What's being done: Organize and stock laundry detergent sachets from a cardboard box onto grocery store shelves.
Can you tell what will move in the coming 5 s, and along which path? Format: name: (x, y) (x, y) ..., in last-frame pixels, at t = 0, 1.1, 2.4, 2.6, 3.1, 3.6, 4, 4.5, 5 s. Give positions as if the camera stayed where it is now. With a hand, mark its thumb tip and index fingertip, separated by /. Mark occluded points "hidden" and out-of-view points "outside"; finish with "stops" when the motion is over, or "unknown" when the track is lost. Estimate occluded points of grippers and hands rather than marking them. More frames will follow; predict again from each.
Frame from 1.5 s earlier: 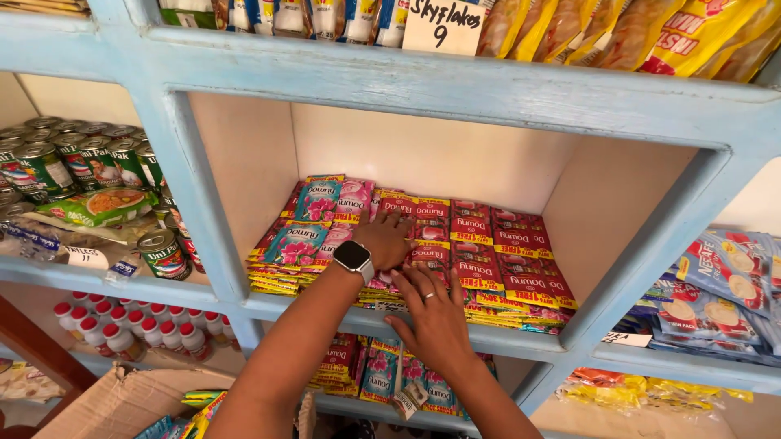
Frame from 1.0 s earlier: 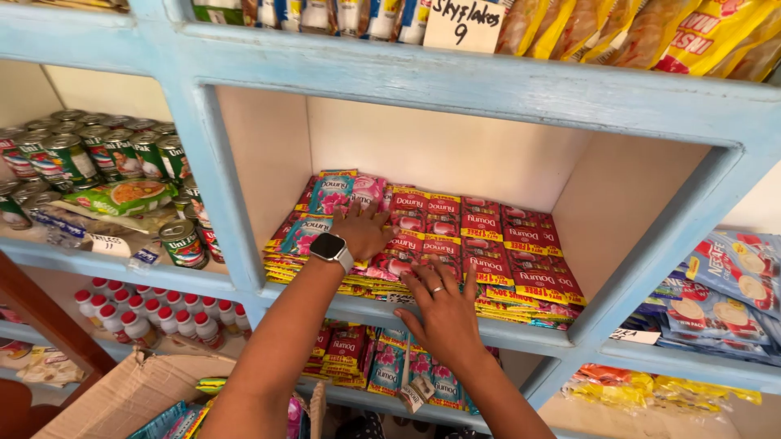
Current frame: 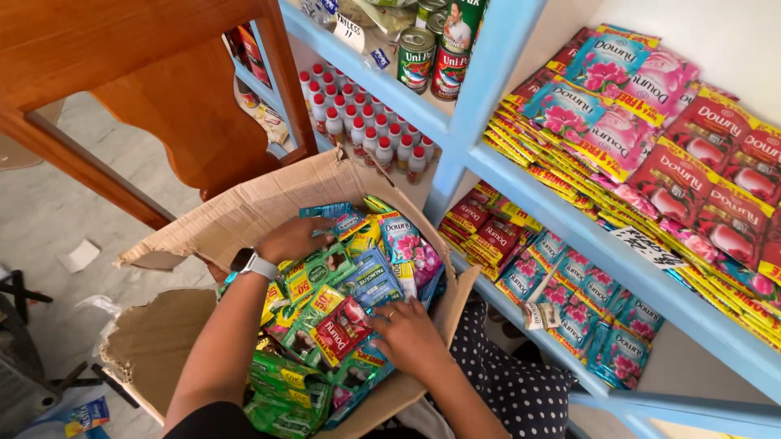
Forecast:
blue floral Downy sachet: hidden hidden (396, 330) (394, 317) (413, 299) (364, 247) (428, 321) (576, 372) outside
left hand: (333, 239)/(336, 223) (430, 289)/(417, 279) (394, 308)/(388, 283) (395, 316)/(397, 290) (406, 301)/(419, 258) (362, 268)/(361, 245) (405, 313)/(420, 306) (571, 376)/(609, 326) outside
right hand: (373, 342)/(367, 318) (384, 325)/(385, 318) (438, 300)/(438, 293) (435, 300)/(435, 291) (410, 306)/(416, 284) (403, 302)/(433, 258) (476, 337)/(482, 295) (566, 383)/(562, 363) outside

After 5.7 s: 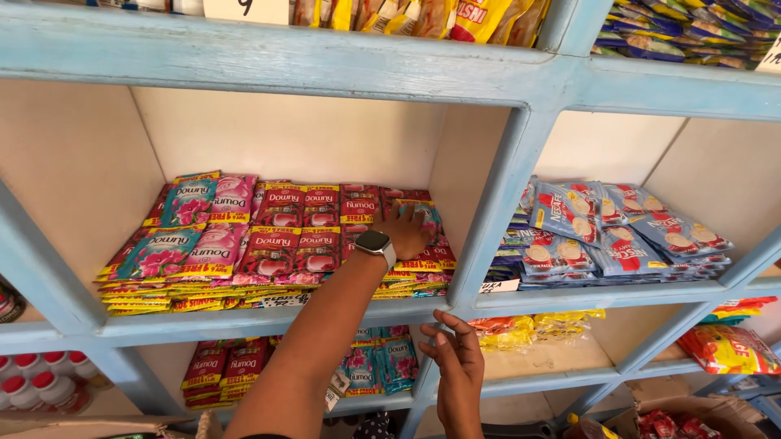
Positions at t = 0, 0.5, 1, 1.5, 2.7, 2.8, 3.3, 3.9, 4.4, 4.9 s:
blue floral Downy sachet: hidden hidden hidden hidden outside outside (337, 251) (382, 222) (388, 216) (386, 213)
left hand: (431, 229)/(423, 208) (436, 235)/(424, 210) (328, 299)/(333, 262) outside outside outside (330, 280)/(341, 242) (374, 230)/(374, 208) (388, 223)/(378, 198) (390, 221)/(382, 199)
right hand: (442, 335)/(445, 315) (452, 340)/(451, 321) (428, 354)/(418, 339) outside outside outside (395, 341)/(406, 311) (423, 318)/(434, 289) (401, 213)/(403, 197) (400, 223)/(404, 211)

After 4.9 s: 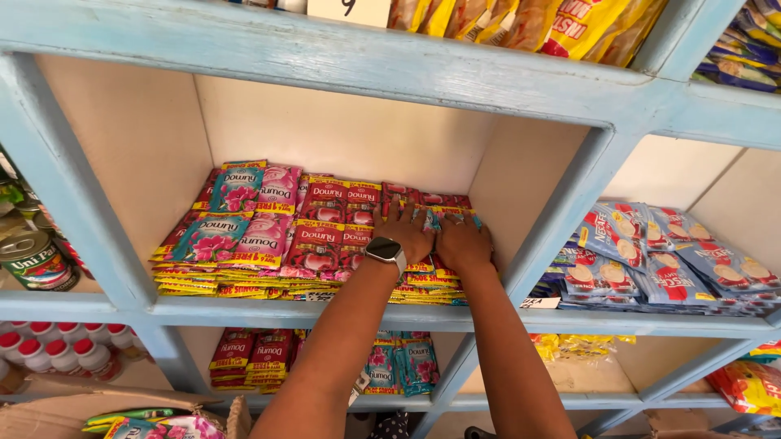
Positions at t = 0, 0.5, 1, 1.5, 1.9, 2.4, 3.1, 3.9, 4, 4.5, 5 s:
blue floral Downy sachet: (456, 222) (454, 220) (467, 234) stops
blue floral Downy sachet: hidden hidden hidden hidden hidden outside outside (323, 395) (366, 308) (374, 210) (379, 222)
left hand: (431, 230)/(423, 206) (433, 227)/(423, 200) (368, 287)/(370, 249) outside outside outside outside (256, 411)/(282, 393) (313, 318)/(335, 304) (365, 203)/(363, 189) (368, 218)/(367, 207)
right hand: (439, 232)/(443, 220) (443, 227)/(447, 213) (397, 292)/(382, 272) outside outside outside outside (349, 388)/(375, 354) (415, 323)/(431, 297) (427, 234)/(431, 211) (408, 232)/(408, 211)

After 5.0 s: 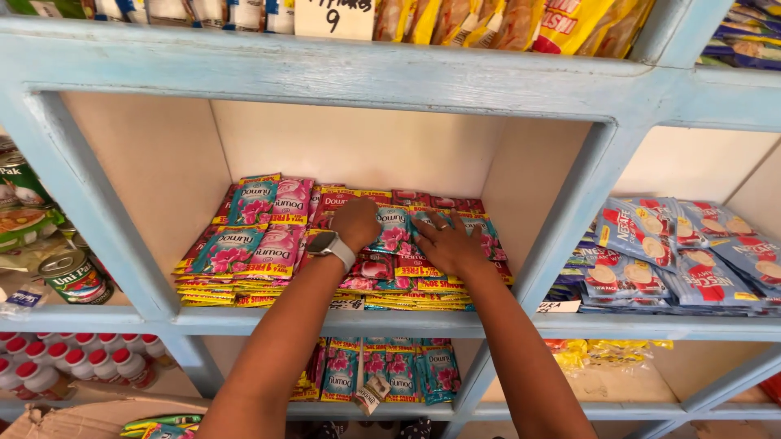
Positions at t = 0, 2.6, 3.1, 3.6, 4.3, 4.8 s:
left hand: (378, 226)/(377, 216) outside outside outside outside outside

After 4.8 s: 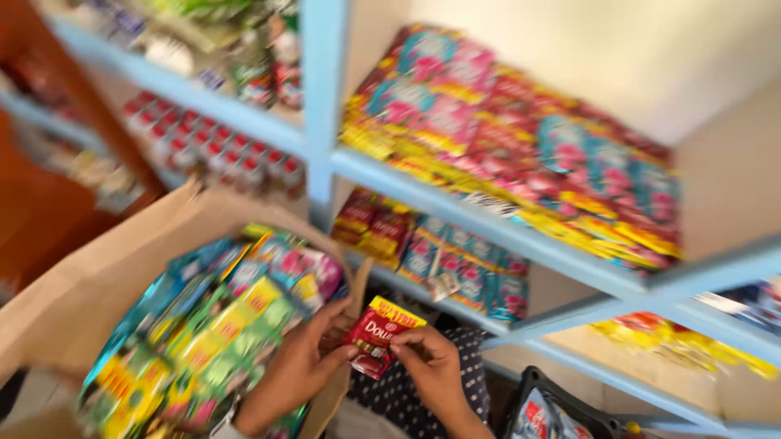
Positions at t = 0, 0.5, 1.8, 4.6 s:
red Downy sachet: (382, 337) (547, 135) (529, 100) (510, 126)
left hand: (354, 346)/(357, 308) (509, 139)/(531, 112) (549, 125)/(552, 88) (472, 123)/(478, 92)
right hand: (396, 349)/(397, 341) (582, 234)/(609, 206) (553, 170)/(567, 136) unknown

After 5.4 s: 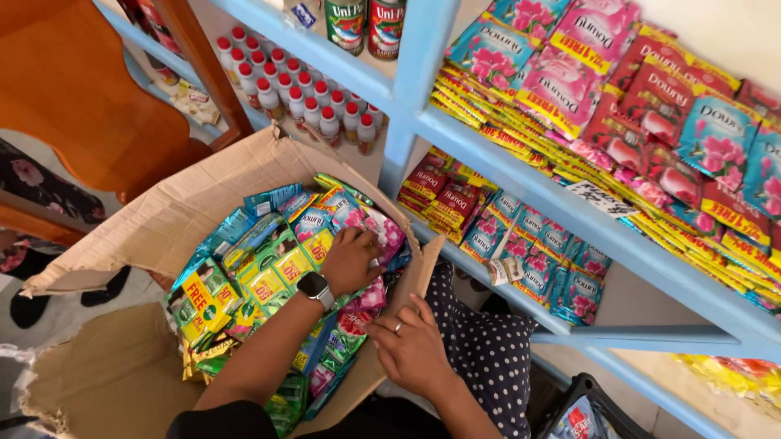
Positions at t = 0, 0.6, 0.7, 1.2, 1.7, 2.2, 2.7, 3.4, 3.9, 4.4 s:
blue floral Downy sachet: (364, 227) (373, 239) (384, 255) (423, 273) (435, 285) (576, 202) (598, 54) (632, 58) (642, 58) (653, 87)
left hand: (380, 273)/(380, 257) (390, 268)/(389, 264) (379, 256)/(376, 259) (407, 275)/(406, 245) (417, 289)/(430, 269) (533, 212)/(568, 177) (582, 47)/(605, 19) (651, 82)/(650, 43) (679, 110)/(685, 70) (569, 148)/(601, 85)
right hand: (379, 343)/(366, 327) (374, 354)/(358, 335) (381, 346)/(368, 327) (425, 312)/(440, 292) (434, 321)/(449, 288) (507, 340)/(548, 304) (566, 347)/(593, 321) (576, 352)/(595, 333) (572, 352)/(591, 331) (500, 339)/(513, 312)

